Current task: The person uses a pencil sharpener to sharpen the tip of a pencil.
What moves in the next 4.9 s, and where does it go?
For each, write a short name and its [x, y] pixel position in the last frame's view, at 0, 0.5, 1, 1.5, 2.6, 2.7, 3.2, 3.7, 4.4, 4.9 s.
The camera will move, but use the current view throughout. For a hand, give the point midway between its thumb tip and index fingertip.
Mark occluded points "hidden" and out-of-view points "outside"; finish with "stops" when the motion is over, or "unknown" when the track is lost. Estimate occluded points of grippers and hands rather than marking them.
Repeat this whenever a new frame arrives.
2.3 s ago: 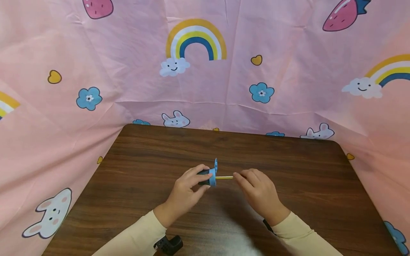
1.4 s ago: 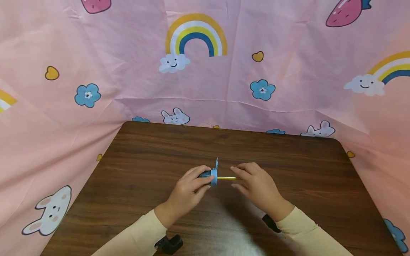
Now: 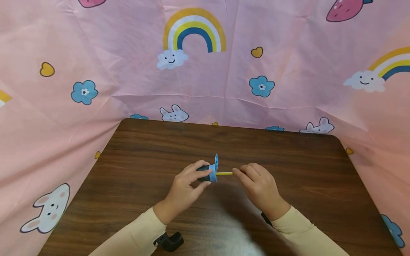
blue pencil sharpener: [209, 173] [211, 182] [205, 172] [211, 180] [209, 179] [210, 180] [208, 175] [210, 179] [205, 175] [206, 176]
yellow pencil: [231, 174] [233, 187] [227, 172] [232, 185] [231, 183] [232, 184] [230, 176] [232, 184] [227, 176] [229, 176]
left hand: [205, 177] [207, 187] [202, 177] [207, 185] [207, 185] [207, 186] [204, 179] [206, 184] [201, 179] [203, 181]
right hand: [227, 170] [225, 189] [225, 170] [224, 189] [224, 186] [224, 186] [227, 174] [225, 187] [223, 174] [222, 179]

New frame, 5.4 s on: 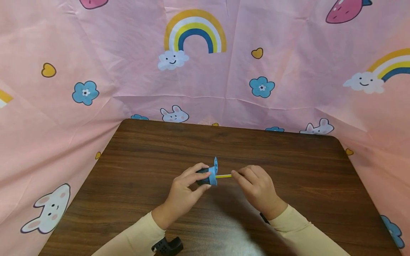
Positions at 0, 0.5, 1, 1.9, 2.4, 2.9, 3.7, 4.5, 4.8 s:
yellow pencil: [230, 176] [232, 181] [230, 175] [228, 173] [231, 182] [228, 174] [233, 183] stops
right hand: [227, 172] [224, 184] [228, 171] [223, 175] [223, 185] [224, 172] [227, 187] stops

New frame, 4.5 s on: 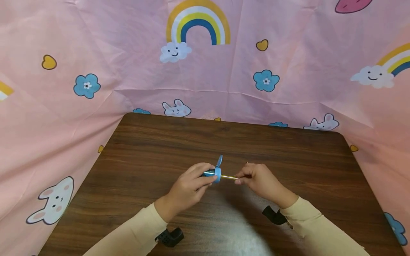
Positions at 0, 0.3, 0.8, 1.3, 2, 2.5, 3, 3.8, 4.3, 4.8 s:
blue pencil sharpener: [213, 174] [214, 174] [210, 171] [214, 179] [213, 175] [205, 172] stops
yellow pencil: [235, 178] [236, 177] [232, 172] [236, 184] [235, 178] [242, 173] [247, 171] [258, 167] [265, 168] [271, 169]
left hand: [208, 180] [210, 181] [208, 176] [209, 186] [209, 182] [201, 178] [200, 173] [200, 169] stops
right hand: [228, 182] [229, 179] [230, 169] [228, 188] [229, 180] [238, 175] [243, 174] [252, 172] [260, 173] [265, 174]

